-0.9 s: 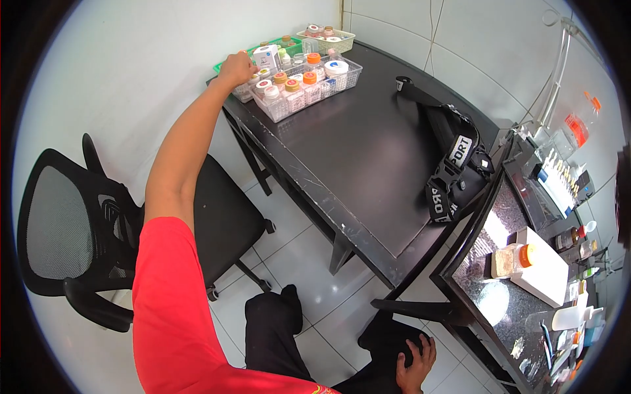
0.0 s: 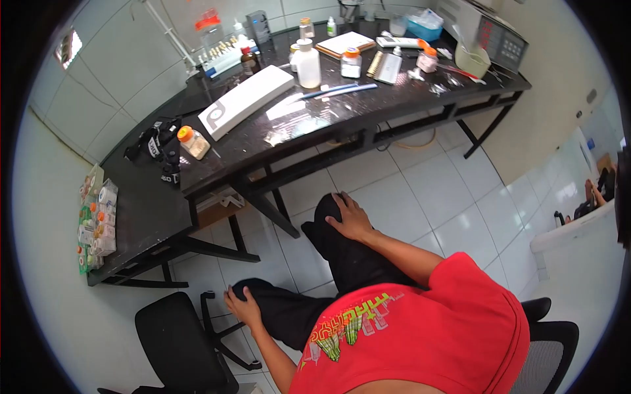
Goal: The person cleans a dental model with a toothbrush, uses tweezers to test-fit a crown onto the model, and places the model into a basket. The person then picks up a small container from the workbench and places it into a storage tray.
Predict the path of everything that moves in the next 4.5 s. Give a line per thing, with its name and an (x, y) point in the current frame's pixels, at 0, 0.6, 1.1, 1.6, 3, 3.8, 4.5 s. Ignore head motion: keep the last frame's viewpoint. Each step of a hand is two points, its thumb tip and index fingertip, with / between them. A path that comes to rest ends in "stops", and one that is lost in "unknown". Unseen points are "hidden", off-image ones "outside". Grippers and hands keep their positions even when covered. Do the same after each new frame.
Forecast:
left hand: (242, 288)/(228, 286) (244, 262)/(235, 266) unknown
right hand: (330, 220)/(337, 193) (392, 218)/(401, 191) unknown

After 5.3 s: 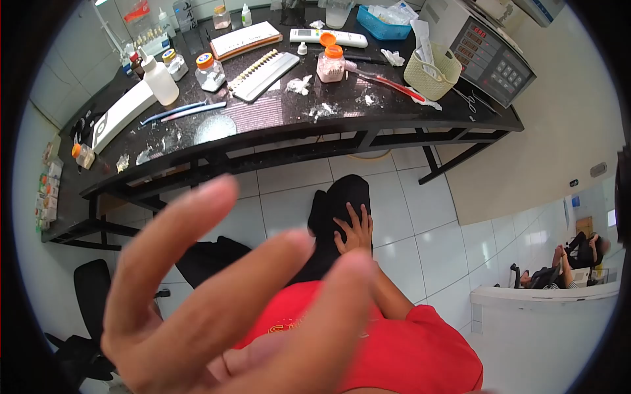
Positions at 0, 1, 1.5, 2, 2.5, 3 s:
left hand: (338, 327)/(352, 301) (330, 274)/(350, 262) (337, 225)/(359, 200) (352, 217)/(369, 202) (374, 234)/(382, 232) (306, 251)/(303, 244)
right hand: (338, 233)/(337, 220) (336, 184)/(339, 174) (346, 177)/(349, 176) (350, 178)/(352, 177) (353, 179)/(355, 180) (354, 207)/(369, 186)

